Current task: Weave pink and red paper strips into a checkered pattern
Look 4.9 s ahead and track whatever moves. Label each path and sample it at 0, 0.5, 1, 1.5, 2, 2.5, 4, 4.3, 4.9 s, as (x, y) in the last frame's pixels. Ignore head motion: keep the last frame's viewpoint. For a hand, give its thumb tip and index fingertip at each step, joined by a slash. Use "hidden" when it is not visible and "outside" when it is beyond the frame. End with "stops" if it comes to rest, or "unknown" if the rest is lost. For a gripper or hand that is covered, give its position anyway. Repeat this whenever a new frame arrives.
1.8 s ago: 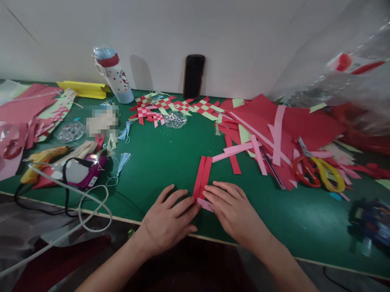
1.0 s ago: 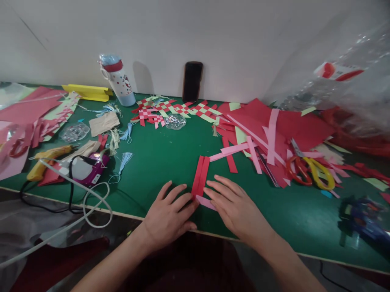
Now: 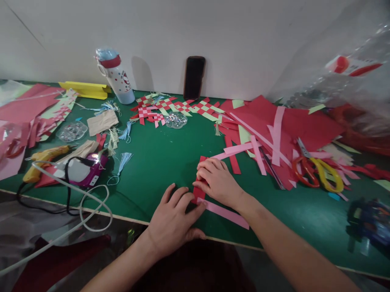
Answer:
folded red paper strip: (196, 190) (196, 192) (196, 190) (196, 191) (200, 177) stops
folded red paper strip: (202, 192) (201, 193) (202, 193) (202, 194) (205, 177) stops
folded pink paper strip: (258, 155) (258, 155) (258, 155) (258, 155) (258, 155) (258, 155) (316, 131) (266, 169) (272, 174)
left hand: (208, 238)/(206, 204) (206, 244)/(201, 209) (217, 236)/(210, 202) (207, 242)/(201, 204) (204, 242)/(200, 205) (202, 245)/(201, 204) (206, 245)/(203, 205) (203, 246)/(202, 205) (202, 241)/(204, 206)
right hand: (194, 182)/(199, 180) (194, 182)/(199, 180) (194, 181)/(199, 180) (193, 182)/(199, 180) (209, 193)/(199, 187) (246, 177)/(236, 168) (313, 125)/(314, 119) (268, 160)/(263, 152) (270, 159)/(270, 154)

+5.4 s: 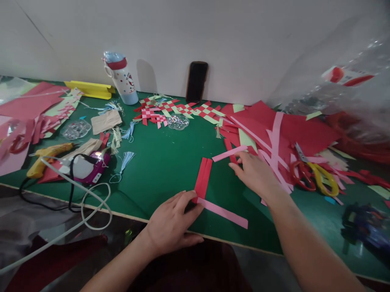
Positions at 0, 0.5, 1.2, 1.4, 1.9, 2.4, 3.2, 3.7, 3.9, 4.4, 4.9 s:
folded red paper strip: (231, 152) (231, 152) (231, 152) (231, 152) (239, 166) (242, 149) (241, 207) (244, 198) (250, 197) (263, 211) (239, 224)
folded pink paper strip: (230, 152) (232, 157) (249, 143) (272, 136) hidden hidden (271, 150) stops
left hand: (199, 237)/(202, 205) (200, 240)/(202, 206) (201, 240)/(204, 206) (201, 240)/(204, 206) (201, 240)/(204, 206) (201, 240)/(203, 207) (201, 206)/(204, 208) (199, 201)/(202, 206) (201, 200)/(203, 206) (201, 202)/(202, 205) (202, 203)/(202, 205)
right hand: (231, 163)/(233, 161) (240, 166)/(239, 168) (261, 145)/(257, 143) (289, 143)/(289, 140) (227, 149)/(229, 143) (257, 144)/(259, 147) (270, 230)/(267, 211) (260, 224)/(258, 226) (272, 223)/(268, 225) (275, 228)/(271, 231) (252, 251)/(248, 251)

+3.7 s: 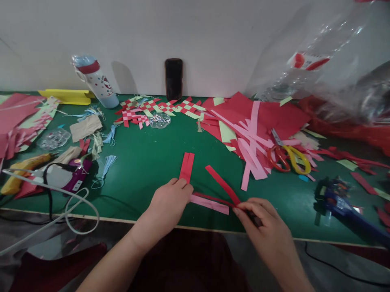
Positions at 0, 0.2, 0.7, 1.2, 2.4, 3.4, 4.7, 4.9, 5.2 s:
folded red paper strip: (224, 186) (229, 183) (241, 195) (218, 210) (195, 180) (193, 177) (192, 173) stops
folded pink paper strip: (210, 204) (210, 204) (210, 206) (203, 202) (195, 198) (184, 194) (184, 193) (195, 198) (200, 198)
left hand: (182, 194)/(186, 198) (184, 193)/(186, 198) (185, 194)/(186, 198) (186, 196)/(186, 197) (171, 196)/(180, 201) (178, 206)/(185, 195) (182, 212)/(186, 199) stops
right hand: (238, 207)/(238, 210) (248, 204)/(247, 208) (251, 209)/(249, 212) (230, 233)/(228, 235) (200, 199)/(201, 198) (190, 202)/(188, 198) (194, 194)/(190, 191) (199, 192)/(194, 188) (208, 194)/(202, 189)

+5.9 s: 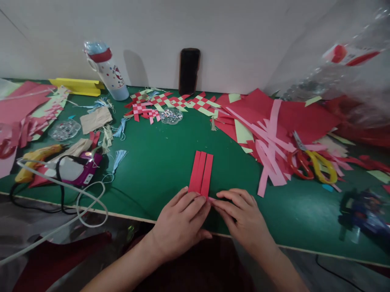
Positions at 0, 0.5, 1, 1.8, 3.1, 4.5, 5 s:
folded pink paper strip: (212, 200) (213, 202) (219, 204) stops
left hand: (213, 234)/(210, 203) (212, 236)/(209, 203) (211, 237)/(209, 204) (202, 232)/(201, 212) (197, 222)/(194, 203) (210, 231)/(206, 203) (208, 229)/(206, 201)
right hand: (219, 205)/(211, 200) (224, 207)/(217, 204) (232, 205)/(221, 201) (213, 192)/(203, 189) (212, 198)/(202, 197) (221, 184)/(207, 174) (213, 170)/(207, 162)

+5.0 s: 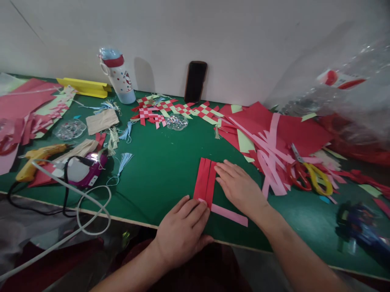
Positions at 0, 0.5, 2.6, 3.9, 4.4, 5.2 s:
folded pink paper strip: (271, 151) (271, 151) (256, 133) (241, 245) (211, 191) (223, 152)
left hand: (214, 238)/(211, 209) (214, 239)/(211, 210) (216, 240)/(211, 210) (223, 247)/(219, 211) (191, 210)/(196, 200) (198, 155)/(205, 148)
right hand: (218, 178)/(212, 169) (211, 166)/(202, 158) (265, 146)/(264, 144) (233, 235)/(240, 241) (228, 218)/(227, 219) (231, 155)/(227, 155)

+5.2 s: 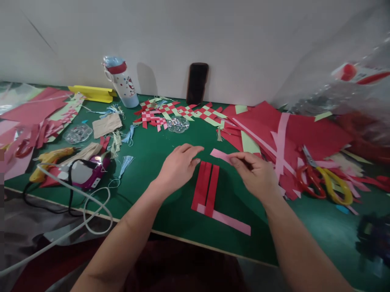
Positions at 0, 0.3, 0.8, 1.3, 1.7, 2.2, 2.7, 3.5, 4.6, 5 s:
folded pink paper strip: (222, 156) (220, 158) (214, 164) (212, 165) (216, 162) (216, 161) (213, 165) stops
left hand: (196, 159)/(204, 151) (200, 162)/(202, 158) (199, 162)/(201, 160) (199, 162)/(200, 161) (199, 162)/(200, 163) (199, 162)/(201, 163) (199, 162)/(201, 165) (200, 163)/(200, 167) (199, 163)/(202, 163) (199, 163)/(202, 165)
right hand: (230, 159)/(227, 159) (228, 160)/(226, 161) (218, 164)/(217, 169) (213, 166)/(213, 171) (217, 162)/(217, 167) (223, 164)/(222, 163) (220, 164)/(218, 165) stops

